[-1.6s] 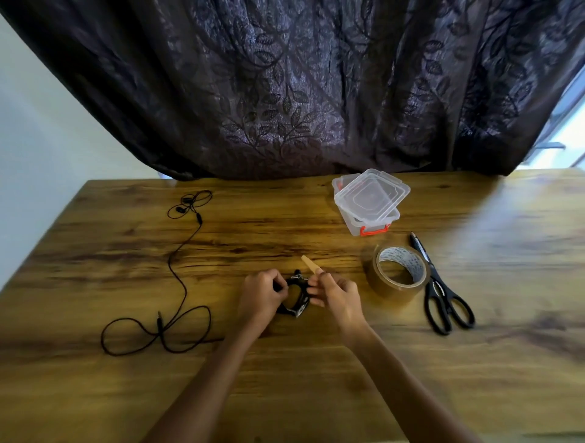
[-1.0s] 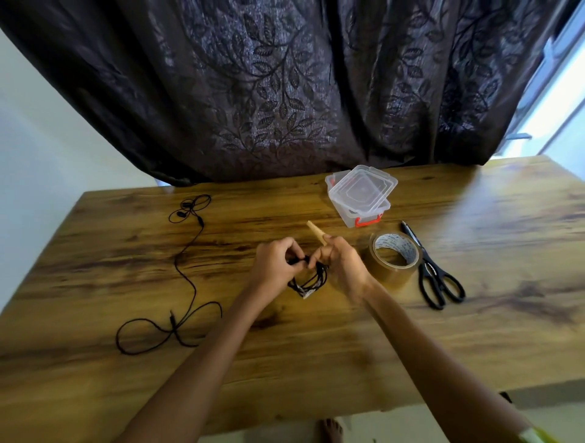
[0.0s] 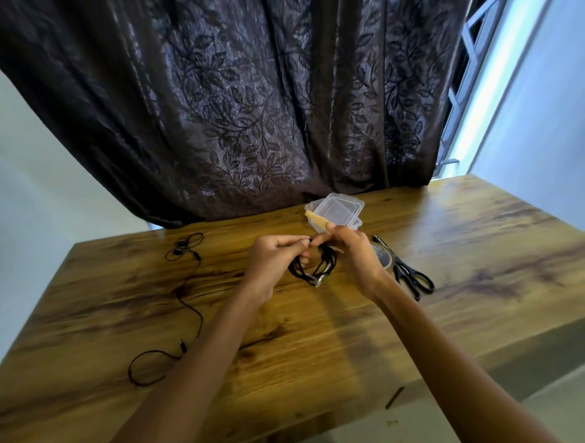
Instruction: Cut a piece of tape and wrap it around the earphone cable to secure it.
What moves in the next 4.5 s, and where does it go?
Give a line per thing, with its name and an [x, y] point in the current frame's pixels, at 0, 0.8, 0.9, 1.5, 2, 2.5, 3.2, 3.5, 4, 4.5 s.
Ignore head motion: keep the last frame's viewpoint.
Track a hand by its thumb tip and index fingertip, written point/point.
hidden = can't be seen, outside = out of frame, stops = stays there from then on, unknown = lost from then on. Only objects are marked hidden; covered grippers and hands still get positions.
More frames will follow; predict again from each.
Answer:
coiled black cable with silver ends: [313, 262] [320, 241] [320, 239] [321, 231] [326, 238] [323, 234] [324, 235] [323, 231] [325, 230] [329, 229]
strip of brown tape: [318, 220] [331, 208] [334, 206] [332, 195] [332, 214] [322, 210] [325, 210] [326, 202] [330, 205] [333, 202]
left hand: [307, 241]/[310, 238] [323, 211]/[326, 206] [325, 209]/[329, 205] [322, 201]/[331, 199] [321, 208]/[330, 207] [314, 206]/[322, 204] [314, 206]/[320, 203] [316, 199]/[321, 197] [318, 202]/[322, 199] [322, 199]/[326, 196]
right hand: [328, 224]/[311, 245] [336, 215]/[337, 224] [337, 214]/[339, 220] [324, 222]/[331, 201] [338, 215]/[331, 191] [333, 222]/[334, 203] [327, 215]/[327, 203] [329, 209]/[325, 192] [329, 211]/[329, 179] [333, 206]/[330, 191]

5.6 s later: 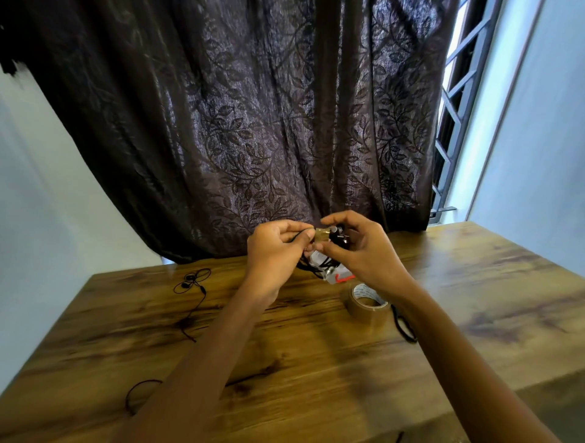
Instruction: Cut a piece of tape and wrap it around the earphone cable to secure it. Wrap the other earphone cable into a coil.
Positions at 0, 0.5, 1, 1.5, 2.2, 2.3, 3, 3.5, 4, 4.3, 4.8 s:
coiled black cable with silver ends: [322, 255] [321, 256] [322, 261] [319, 262] [315, 271] [318, 283] [336, 339] [330, 340] [316, 334] [326, 339] [326, 339]
strip of brown tape: [322, 235] [323, 236] [326, 242] [319, 241] [314, 254] [318, 267] [332, 326] [325, 328] stops
left hand: [311, 229]/[315, 227] [316, 234]/[317, 231] [316, 245]/[319, 243] [310, 241]/[311, 242] [308, 255]/[308, 254] [311, 269]/[310, 267] [324, 335]/[321, 327] [311, 334]/[309, 329] [256, 332]/[260, 331] [198, 331]/[202, 329] [181, 347]/[186, 344]
right hand: [315, 246]/[320, 223] [323, 241]/[328, 235] [321, 248]/[329, 241] [322, 247]/[323, 227] [329, 261]/[329, 250] [335, 274]/[340, 267] [348, 338]/[345, 330] [343, 332]/[343, 327] [304, 327]/[300, 319] [231, 350]/[227, 343] [205, 398]/[201, 394]

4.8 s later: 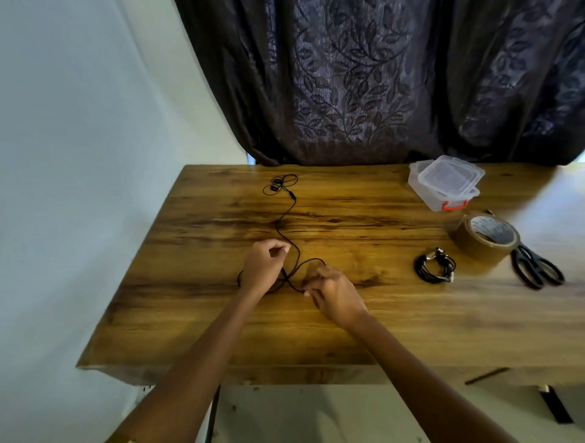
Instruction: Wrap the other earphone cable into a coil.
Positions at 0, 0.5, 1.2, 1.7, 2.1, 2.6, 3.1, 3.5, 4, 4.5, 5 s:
thin black earphones: [294, 248] [289, 246] [332, 250] [375, 249] [425, 86] [490, 11] [446, 17] [461, 27] [507, 24] outside [439, 8]
left hand: [287, 245]/[290, 244] [303, 263]/[309, 266] [365, 97]/[381, 97] [386, 26]/[400, 29] [438, 60]/[469, 52] outside outside outside outside outside outside
right hand: [307, 294]/[303, 289] [331, 256]/[323, 256] [388, 135]/[379, 138] [397, 146]/[394, 131] [463, 0]/[451, 6] outside [444, 99]/[431, 91] [486, 59]/[467, 48] outside [475, 75]/[458, 88] [491, 23]/[467, 30]

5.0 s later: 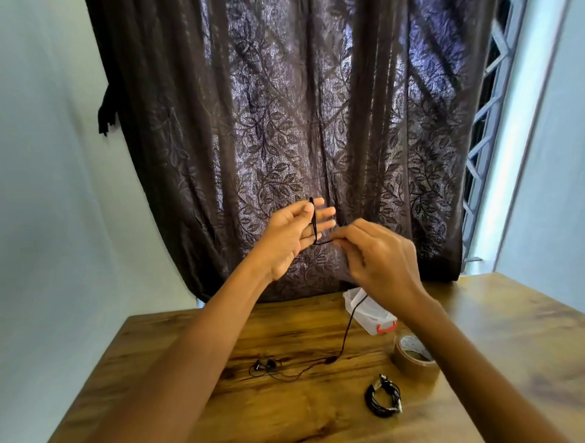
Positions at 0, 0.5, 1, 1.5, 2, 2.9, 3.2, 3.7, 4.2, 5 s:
thin black earphones: [314, 224] [334, 230] [328, 210] [306, 204] [345, 212] [319, 191] [326, 206] [356, 219] [345, 203] [342, 227]
left hand: [313, 206]/[330, 201] [334, 217]/[355, 218] [322, 195]/[345, 190] [296, 187]/[311, 175] [344, 202]/[368, 208] [314, 170]/[331, 166] [328, 193]/[340, 187] [355, 201]/[378, 212] [337, 182]/[361, 184] [344, 213]/[360, 217]
right hand: [340, 235]/[331, 235] [328, 208]/[336, 195] [350, 214]/[349, 226] [341, 260]/[325, 243] [355, 180]/[352, 175] [343, 250]/[333, 242] [344, 231]/[338, 228] [367, 182]/[375, 173] [372, 212]/[369, 233] [349, 210]/[344, 200]

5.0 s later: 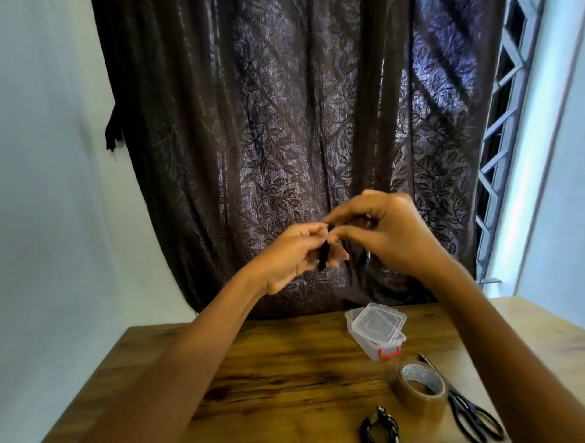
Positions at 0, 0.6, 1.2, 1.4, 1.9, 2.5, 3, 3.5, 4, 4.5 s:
thin black earphones: [324, 248] [352, 247] [348, 259] [351, 262] [336, 257] [367, 283] [364, 293] [347, 356] [314, 429] [301, 440]
left hand: [329, 233]/[346, 237] [338, 221]/[363, 229] [317, 228]/[341, 231] [316, 230]/[340, 234] [309, 230]/[332, 228] [336, 253]/[355, 264] [317, 258]/[339, 262] [300, 328]/[319, 326] [290, 415]/[299, 414] [291, 431]/outside
right hand: [329, 232]/[323, 221] [358, 225]/[356, 224] [340, 278]/[334, 267] [344, 282]/[340, 265] [331, 295]/[336, 289] [344, 270]/[337, 278] [336, 293]/[340, 284] [333, 338]/[334, 334] [324, 415]/[321, 415] [318, 437]/[319, 429]

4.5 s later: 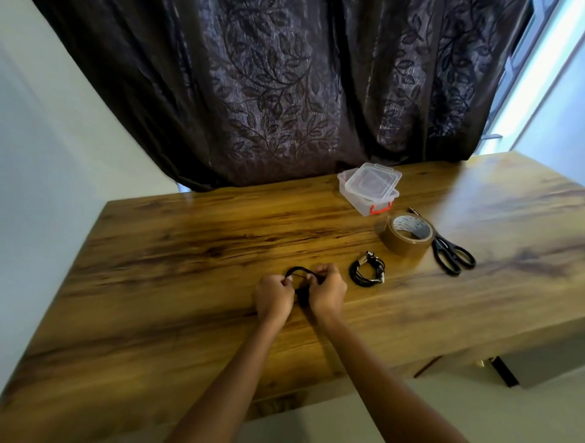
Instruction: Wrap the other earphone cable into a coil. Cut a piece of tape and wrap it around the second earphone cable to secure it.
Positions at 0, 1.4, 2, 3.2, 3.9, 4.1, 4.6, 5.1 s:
thin black earphones: [303, 281] [300, 283] [299, 281] [338, 287] stops
roll of brown packing tape: [409, 235] [409, 235] [409, 235] [408, 232] [379, 213] [381, 214] [376, 210] [375, 210]
left hand: [288, 275]/[292, 291] [292, 266]/[290, 269] [285, 268]/[286, 269] [355, 236]/[355, 242] [389, 202]/[396, 196] [393, 208]/[403, 195] [391, 204]/[401, 191] [388, 209]/[394, 191]
right hand: [313, 277]/[314, 271] [314, 277]/[313, 268] [312, 274]/[308, 270] [411, 243]/[409, 232] [401, 224]/[415, 204] [404, 201]/[410, 176] [397, 191]/[395, 189] [410, 180]/[402, 177]

